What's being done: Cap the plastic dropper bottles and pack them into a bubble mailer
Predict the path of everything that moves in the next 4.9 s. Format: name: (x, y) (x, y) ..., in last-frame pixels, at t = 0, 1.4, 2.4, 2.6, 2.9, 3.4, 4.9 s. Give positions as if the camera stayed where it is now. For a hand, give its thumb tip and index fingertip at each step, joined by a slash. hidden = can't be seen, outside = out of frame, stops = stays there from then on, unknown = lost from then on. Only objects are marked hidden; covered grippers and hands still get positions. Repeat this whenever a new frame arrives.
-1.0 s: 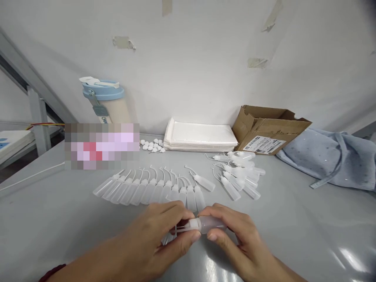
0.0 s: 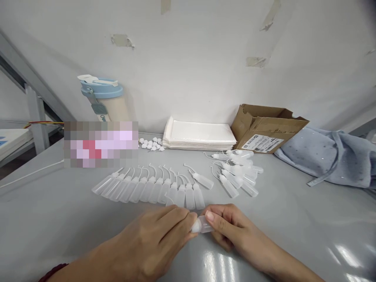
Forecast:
translucent plastic dropper bottle: (206, 224) (231, 187) hidden hidden hidden hidden hidden
translucent plastic dropper bottle: hidden (165, 236) (164, 234) (168, 241) (166, 239) (176, 243) (197, 224)
white needle-tip cap: (196, 226) (223, 179) hidden hidden hidden hidden hidden
white needle-tip cap: hidden hidden (150, 169) (162, 177) (164, 178) (166, 181) hidden
left hand: (192, 232)/(195, 233) (159, 154)/(161, 157) (154, 170)/(158, 174) (162, 178)/(163, 181) (164, 179)/(166, 179) (167, 181)/(167, 182) (194, 210)/(189, 216)
right hand: (204, 211)/(217, 238) (225, 184)/(219, 175) (159, 255)/(166, 217) (165, 261)/(166, 227) (154, 277)/(173, 222) (167, 252)/(169, 237) (195, 222)/(189, 221)

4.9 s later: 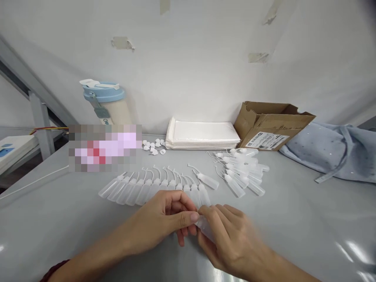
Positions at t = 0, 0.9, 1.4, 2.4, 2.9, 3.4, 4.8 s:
translucent plastic dropper bottle: (205, 227) (215, 225) (213, 229) (208, 209) (207, 213) (205, 213) (208, 219)
white needle-tip cap: hidden (203, 217) (202, 221) (195, 209) (197, 213) (196, 212) (195, 217)
left hand: (202, 213)/(197, 219) (202, 217)/(203, 217) (203, 220)/(197, 235) (196, 209)/(190, 229) (193, 220)/(194, 225) (193, 214)/(191, 225) (195, 212)/(186, 237)
right hand: (203, 224)/(198, 224) (207, 229)/(203, 230) (208, 232)/(203, 229) (214, 215)/(203, 207) (207, 197)/(221, 225) (208, 206)/(207, 224) (211, 228)/(200, 214)

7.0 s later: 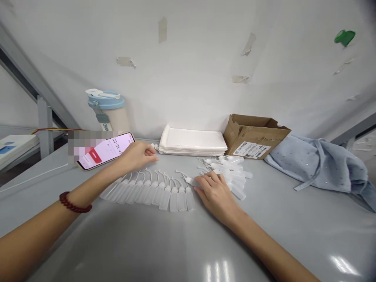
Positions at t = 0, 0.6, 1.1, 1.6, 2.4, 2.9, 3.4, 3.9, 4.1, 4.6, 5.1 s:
translucent plastic dropper bottle: (196, 183) (198, 183) (187, 197) (209, 174) hidden hidden hidden hidden hidden hidden hidden
translucent plastic dropper bottle: (190, 199) (190, 199) (190, 199) (190, 199) (190, 199) (184, 203) (179, 212) (181, 209) (181, 207) (179, 204) (182, 203)
white needle-tip cap: hidden (163, 176) (168, 186) (163, 180) (157, 174) (167, 184) (174, 196) (175, 197) (175, 199) (174, 197) (175, 195)
left hand: (160, 159)/(157, 157) (163, 168)/(170, 169) (171, 181)/(170, 185) (161, 175)/(162, 178) (156, 169)/(157, 174) (167, 178)/(167, 184) (176, 190)/(174, 192) (179, 196)/(177, 196) (178, 198)/(177, 196) (177, 195)/(177, 194) (176, 196)/(177, 192)
right hand: (197, 185)/(195, 184) (202, 187)/(196, 178) (194, 204)/(185, 192) (209, 180)/(207, 171) (191, 212)/(184, 183) (190, 214)/(180, 188) (190, 221)/(170, 205) (194, 220)/(169, 209) (196, 218)/(172, 210) (193, 217)/(170, 205) (196, 214)/(176, 206)

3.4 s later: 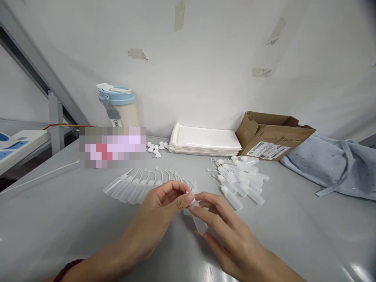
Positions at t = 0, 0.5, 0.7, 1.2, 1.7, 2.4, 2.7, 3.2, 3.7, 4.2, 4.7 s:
translucent plastic dropper bottle: (199, 219) (199, 215) (199, 212) (198, 209) (202, 208) (210, 206) (205, 209) (211, 209) (208, 209) (208, 213) (211, 215)
white needle-tip cap: (192, 200) (193, 201) (194, 203) (193, 201) (193, 200) (195, 202) (192, 206) (196, 209) (194, 210) (195, 213) (196, 215)
left hand: (194, 193)/(191, 195) (198, 200)/(195, 200) (197, 203)/(195, 200) (196, 200)/(196, 198) (195, 200)/(196, 196) (197, 202)/(191, 202) (198, 207)/(195, 219) (197, 216)/(200, 217) (194, 213)/(194, 218) (196, 213)/(190, 229) (197, 214)/(182, 237)
right hand: (209, 227)/(189, 210) (212, 226)/(186, 213) (214, 224)/(188, 214) (212, 223)/(187, 210) (216, 220)/(193, 211) (209, 214)/(206, 220) (220, 220)/(207, 219) (214, 214)/(204, 209) (209, 207)/(204, 216) (208, 213)/(203, 219) (213, 219)/(203, 214)

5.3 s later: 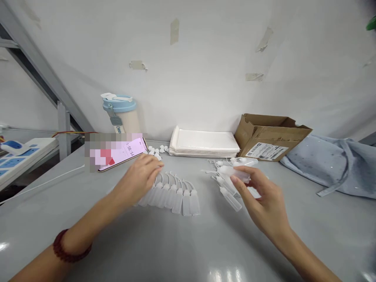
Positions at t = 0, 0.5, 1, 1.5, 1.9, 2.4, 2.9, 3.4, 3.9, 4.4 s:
translucent plastic dropper bottle: (195, 203) (195, 203) (195, 203) (194, 203) (197, 202) (208, 202) (206, 208) (208, 213) (206, 215) (218, 204)
white needle-tip cap: hidden hidden (157, 160) (166, 171) (171, 178) (188, 187) (196, 197) (197, 203) (193, 214) (198, 253)
left hand: (163, 168)/(165, 169) (160, 162)/(165, 162) (161, 162)/(163, 161) (170, 173)/(170, 168) (177, 183)/(176, 179) (192, 188)/(194, 187) (198, 197)/(196, 195) (196, 205)/(191, 209) (198, 199)/(194, 210) (201, 222)/(202, 214)
right hand: (235, 179)/(235, 173) (231, 178)/(229, 174) (209, 201)/(201, 195) (188, 225)/(190, 189) (195, 216)/(191, 192) (211, 211)/(198, 188) (207, 217)/(195, 193) (204, 222)/(198, 202) (203, 221)/(198, 210) (211, 207)/(210, 196)

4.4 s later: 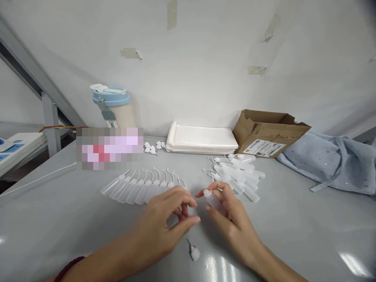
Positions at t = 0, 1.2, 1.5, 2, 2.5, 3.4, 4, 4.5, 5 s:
translucent plastic dropper bottle: (216, 204) (211, 211) (208, 219) (210, 224) (208, 226) (206, 213) (205, 220) (203, 225) (204, 220)
white needle-tip cap: (195, 253) (192, 204) (197, 212) (198, 216) (195, 218) (194, 210) (192, 216) (195, 221) (193, 217)
left hand: (198, 222)/(199, 214) (192, 209)/(202, 206) (198, 214)/(200, 213) (195, 217)/(201, 222) (193, 223)/(193, 227) (193, 209)/(189, 219) (192, 217)/(189, 223) (190, 224)/(195, 230) (191, 219)/(190, 228)
right hand: (208, 205)/(207, 195) (212, 215)/(203, 202) (210, 228)/(198, 213) (199, 232)/(205, 217) (206, 231)/(202, 223) (206, 220)/(197, 211) (198, 222)/(198, 233) (201, 219)/(206, 241) (198, 227)/(201, 238)

